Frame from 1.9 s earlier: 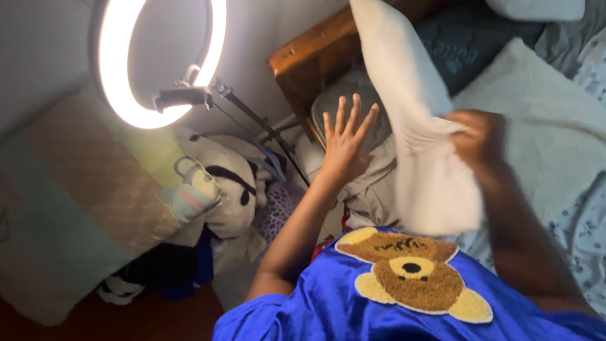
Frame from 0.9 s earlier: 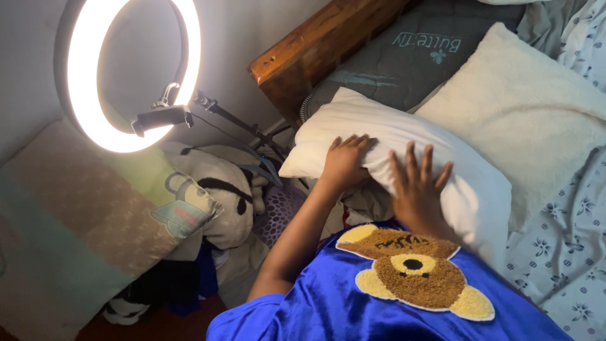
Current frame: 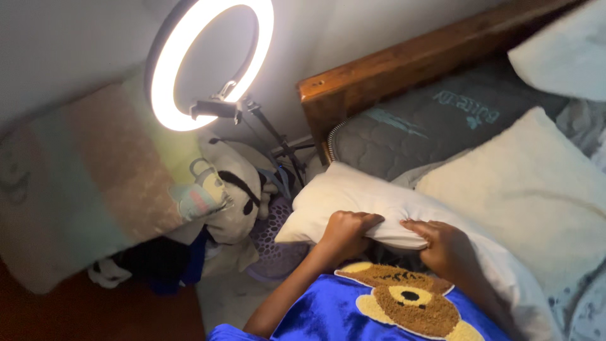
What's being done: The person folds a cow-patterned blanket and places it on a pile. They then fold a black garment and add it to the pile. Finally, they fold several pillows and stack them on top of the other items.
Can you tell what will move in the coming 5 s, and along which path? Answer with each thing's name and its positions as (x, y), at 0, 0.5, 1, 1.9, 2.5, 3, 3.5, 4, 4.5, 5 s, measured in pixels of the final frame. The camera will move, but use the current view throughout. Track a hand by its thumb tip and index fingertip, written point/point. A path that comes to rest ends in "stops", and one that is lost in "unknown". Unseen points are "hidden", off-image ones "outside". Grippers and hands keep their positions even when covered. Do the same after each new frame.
white pillow: (407, 216) (395, 246) (356, 279) outside outside outside outside (61, 216) (37, 181) (45, 171)
left hand: (368, 237)/(380, 219) (366, 270)/(368, 259) (340, 329)/(326, 310) outside outside outside outside (128, 284)/(55, 269) (92, 201)/(15, 178) (94, 193)/(22, 169)
right hand: (428, 250)/(403, 223) (421, 265)/(394, 240) (394, 304)/(362, 275) outside/(346, 324) outside outside unknown

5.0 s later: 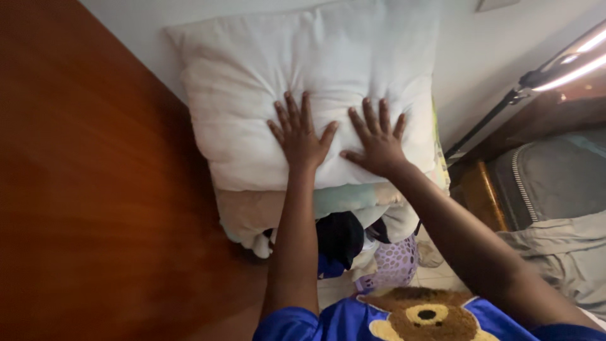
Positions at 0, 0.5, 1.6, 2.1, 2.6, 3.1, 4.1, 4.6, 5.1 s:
white pillow: (312, 99) (323, 105) (270, 94) stops
left hand: (336, 124)/(304, 93) (345, 134)/(312, 105) outside/(461, 305) outside outside/(551, 328) (574, 298)/(590, 247) outside outside outside
right hand: (342, 156)/(353, 109) (364, 187)/(376, 143) outside outside outside outside outside outside outside

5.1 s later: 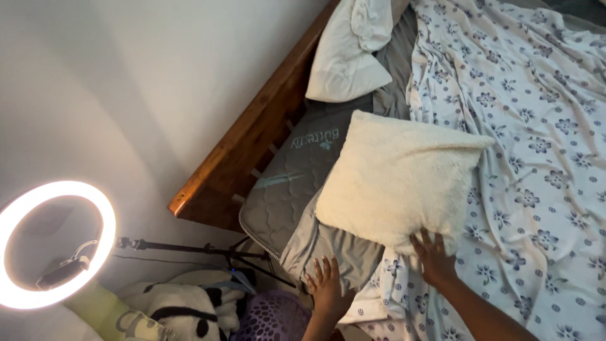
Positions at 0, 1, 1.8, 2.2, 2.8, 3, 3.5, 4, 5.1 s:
cream fluffy square cushion: (400, 182) (410, 232) (423, 256) (422, 265) (410, 298) (410, 311) (394, 315) (372, 336) outside
left hand: (356, 290)/(331, 257) (356, 290)/(346, 247) (381, 280)/(391, 269) (385, 291)/(391, 283) (382, 283)/(376, 275) (373, 304)/(371, 295) outside/(354, 298) outside/(350, 334) outside
right hand: (423, 268)/(411, 234) (426, 309)/(420, 294) (427, 324)/(431, 283) (430, 326)/(442, 283) (430, 316)/(432, 287) outside/(429, 292) outside/(413, 309) outside outside

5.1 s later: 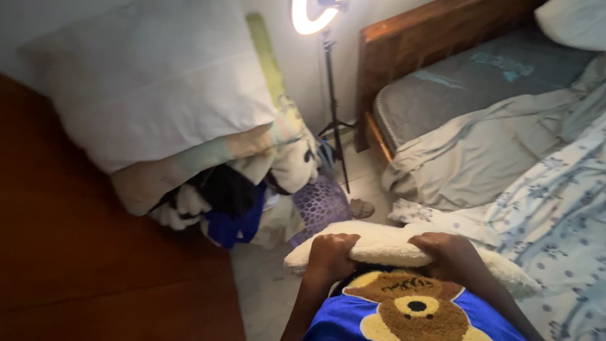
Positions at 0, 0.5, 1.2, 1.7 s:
cream fluffy square cushion: (393, 246) (364, 263) (340, 252) (245, 251)
left hand: (363, 261)/(359, 243) (329, 288)/(323, 257) (301, 289)/(295, 265) (217, 292)/(201, 288)
right hand: (415, 271)/(410, 243) (396, 280)/(381, 249) (380, 258)/(361, 234) (334, 220)/(312, 208)

